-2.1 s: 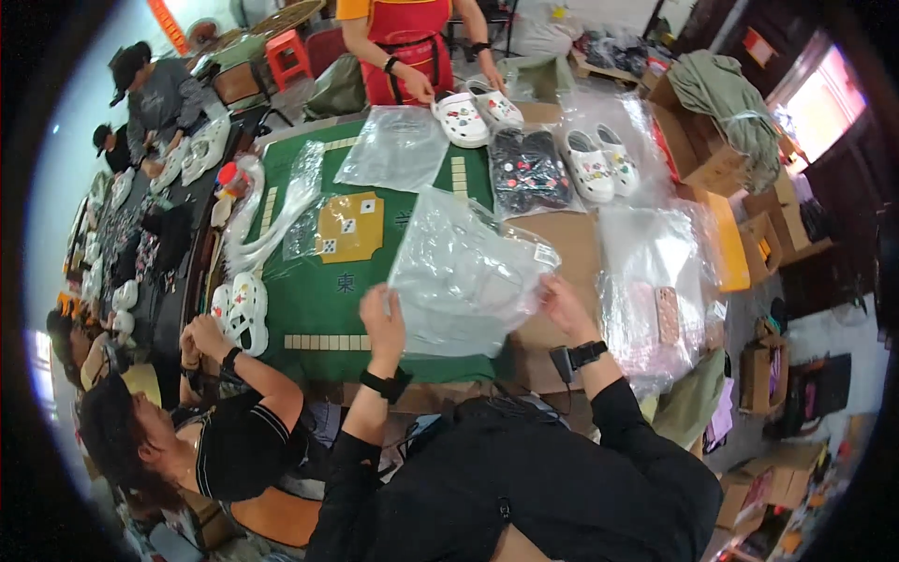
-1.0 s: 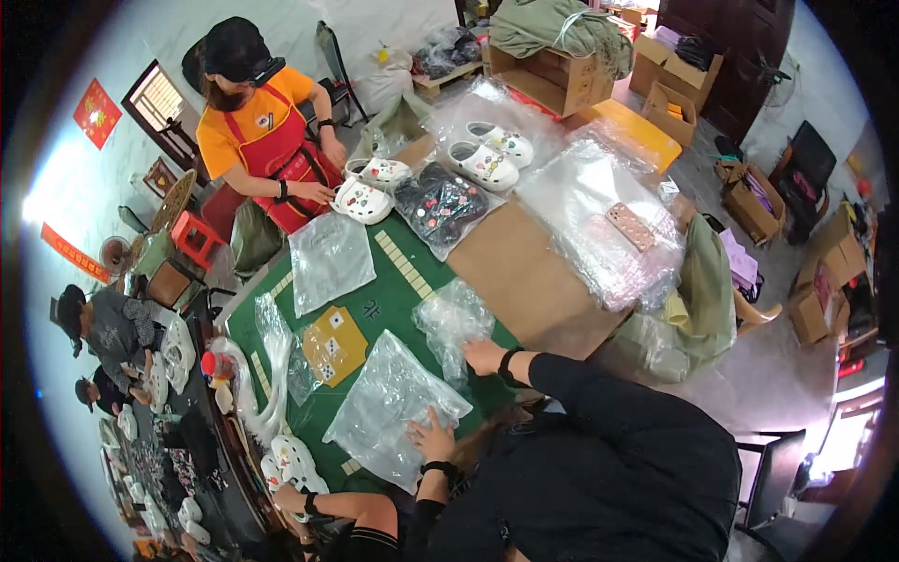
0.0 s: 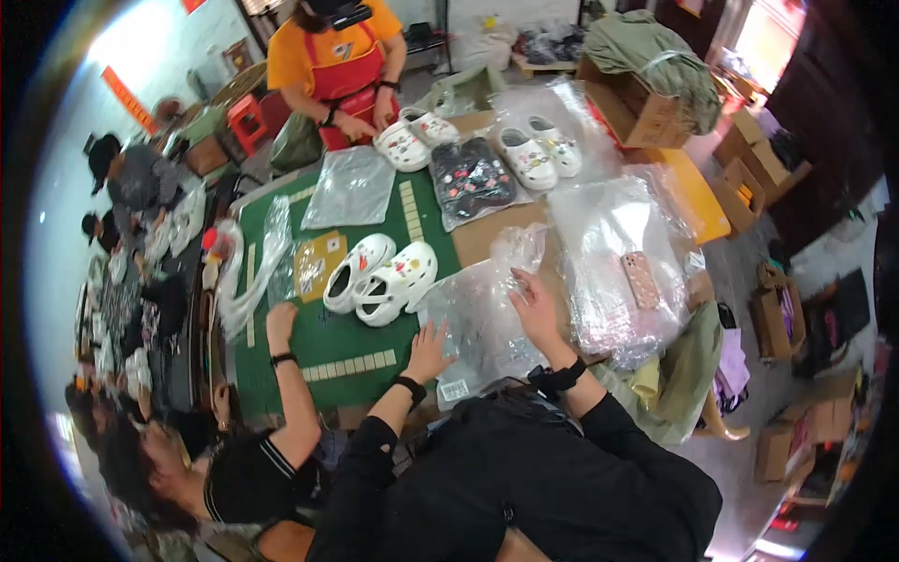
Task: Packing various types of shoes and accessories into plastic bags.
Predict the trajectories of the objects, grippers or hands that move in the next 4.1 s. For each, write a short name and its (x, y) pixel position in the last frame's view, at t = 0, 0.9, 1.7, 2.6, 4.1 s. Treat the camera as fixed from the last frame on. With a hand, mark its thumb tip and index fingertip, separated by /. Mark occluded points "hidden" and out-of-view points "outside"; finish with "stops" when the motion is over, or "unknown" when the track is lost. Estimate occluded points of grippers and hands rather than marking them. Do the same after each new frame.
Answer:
frosted plastic bag with barcode: (478, 330) (449, 313) stops
thin clear plastic bag: (517, 253) (480, 297) (460, 277) (476, 299) (528, 311)
left hand: (452, 357)/(445, 320) (421, 325)/(423, 329) (402, 327)/(401, 317) (410, 313)/(390, 284) (382, 291)/(350, 274)
right hand: (513, 295)/(514, 273) (530, 287)/(533, 265) (540, 286)/(540, 271) (490, 376)/(488, 375) (563, 342)/(567, 340)

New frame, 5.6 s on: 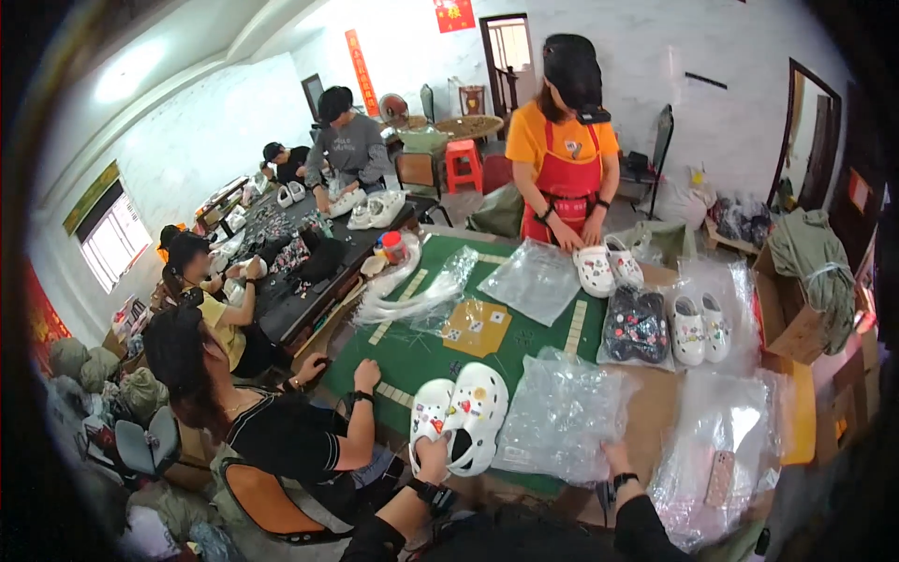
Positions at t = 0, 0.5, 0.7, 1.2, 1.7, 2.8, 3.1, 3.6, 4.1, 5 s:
pair of white clogs with charms: (458, 419) (523, 390) (558, 402) (567, 412) (564, 416) (570, 403) (575, 405) (594, 428) (633, 453) (554, 479)
left hand: (452, 431)/(445, 435) (504, 413)/(503, 407) (545, 415)/(537, 422) (550, 437)/(554, 429) (506, 469)/(516, 457) (501, 482)/(513, 470) (507, 480)/(517, 469) (514, 480)/(514, 465) (518, 448)/(527, 439) (531, 392)/(533, 387)
right hand: (601, 442)/(602, 441) (590, 435)/(613, 423) (605, 445)/(618, 438) (562, 439)/(568, 434) (549, 434)/(560, 433) (557, 413)/(571, 404) (564, 416)/(578, 404) (602, 439)/(602, 443) (642, 470)/(641, 464) (576, 487)/(571, 480)

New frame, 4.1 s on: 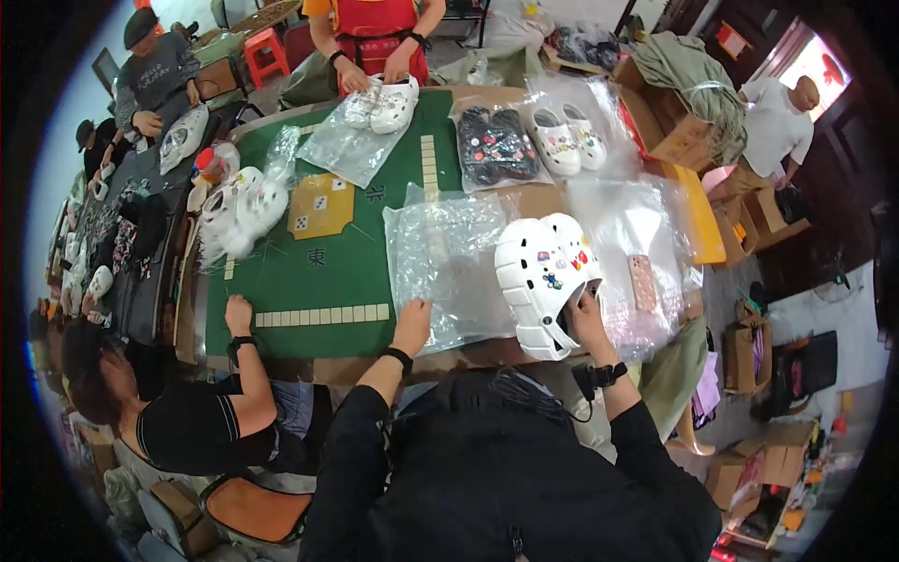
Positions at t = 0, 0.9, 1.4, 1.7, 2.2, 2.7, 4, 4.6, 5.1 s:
thin clear plastic bag: (447, 263) (454, 249) (450, 253) (449, 250) (448, 246) (468, 247) (441, 249) (470, 251) (479, 267)
pair of white clogs with charms: (548, 281) (482, 337) (483, 338) (502, 331) (507, 325) (496, 344) (502, 295) (483, 284) (482, 259)
left hand: (424, 316)/(429, 303) (411, 252)/(411, 246) (384, 249)/(382, 243) (404, 289)/(401, 262) (440, 289)/(436, 290) (456, 274)/(460, 266) (462, 300)/(466, 273) (493, 329)/(515, 313) (460, 336)/(468, 293)
right hand: (566, 296)/(561, 290) (509, 336)/(499, 330) (509, 337)/(499, 333) (529, 336)/(518, 331) (542, 334)/(533, 324) (519, 345)/(509, 338) (512, 304)/(512, 295) (481, 322)/(481, 294) (462, 310)/(461, 302)

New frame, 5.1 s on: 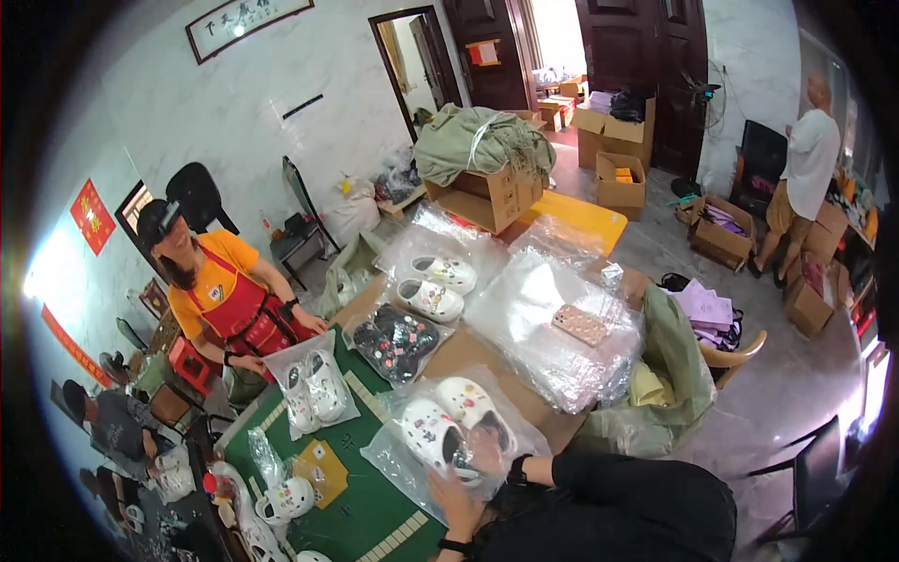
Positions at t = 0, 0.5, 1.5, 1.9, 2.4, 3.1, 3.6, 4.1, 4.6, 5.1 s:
left hand: (482, 493)/(457, 465) (470, 506)/(462, 483) (468, 520)/(466, 508) (461, 511)/(467, 504) (481, 522)/(487, 515) (534, 535)/(536, 535) (476, 554)/(471, 559) outside outside outside
right hand: (477, 469)/(472, 464) (495, 451)/(486, 437) (532, 454)/(526, 433) (551, 449)/(544, 433) (570, 469)/(571, 473) (578, 493)/(576, 492) (560, 513)/(554, 518) (519, 503)/(514, 507) (510, 483)/(505, 487) (499, 491)/(494, 492)

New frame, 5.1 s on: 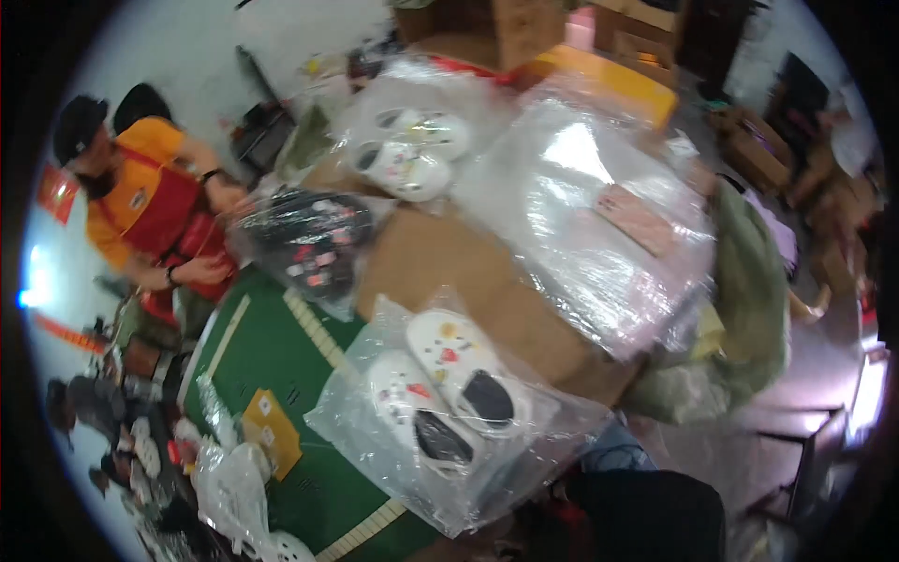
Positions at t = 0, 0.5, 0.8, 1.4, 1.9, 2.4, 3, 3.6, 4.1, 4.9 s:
thin clear plastic bag: (452, 407) (452, 407) (452, 407) (452, 407) (452, 407) (452, 407) (460, 410) (468, 408) (471, 412) (469, 415)
left hand: (355, 559)/(347, 561) (527, 528)/(528, 515) outside/(498, 559) (558, 487)/(550, 457) (591, 483)/(581, 464) (442, 508)/(411, 503) (450, 493)/(441, 479) (453, 507)/(448, 497) (469, 511)/(466, 505) (458, 513)/(458, 515)
right hand: (500, 460)/(493, 457) (569, 508)/(561, 500) outside/(523, 546) (555, 553)/(539, 541) (472, 540)/(462, 539) (563, 412)/(574, 381) (573, 373)/(572, 376) (587, 373)/(580, 374) (594, 379)/(588, 387) (596, 379)/(593, 379)

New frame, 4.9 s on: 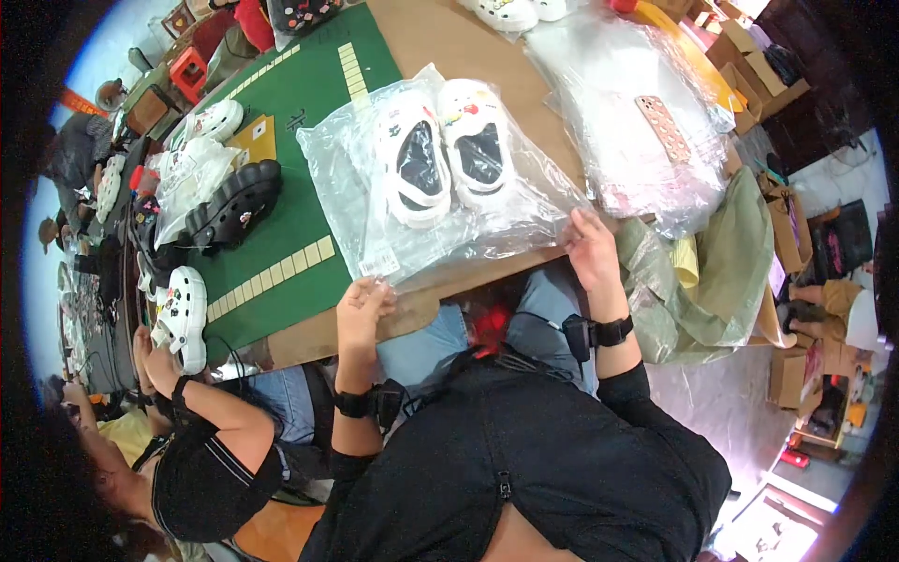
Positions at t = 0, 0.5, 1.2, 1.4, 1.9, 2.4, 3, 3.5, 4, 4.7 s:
thin clear plastic bag: (452, 183) (454, 187) (457, 185) (455, 185) (459, 178) (466, 171) (481, 178) (509, 182) (512, 137) (441, 42)
pair of white clogs with charms: (445, 149) (444, 148) (453, 164) (450, 162) (452, 158) (458, 158) (474, 172) (499, 174) (509, 129) (440, 42)
left hand: (382, 287)/(380, 289) (367, 289)/(353, 294) (378, 283)/(373, 261) (363, 275)/(362, 265) (385, 264)/(388, 258) (454, 261)/(462, 250) (512, 294)/(526, 276) (522, 313)/(537, 306) (476, 255)/(465, 219) (475, 267)/(457, 229)
right hand: (580, 213)/(577, 214) (583, 216)/(581, 206) (564, 220)/(572, 199) (556, 212)/(558, 208) (566, 217)/(579, 198) (511, 200)/(472, 211) (502, 212)/(489, 213) (550, 227)/(533, 220) (579, 172)/(562, 163) (458, 35)/(467, 36)

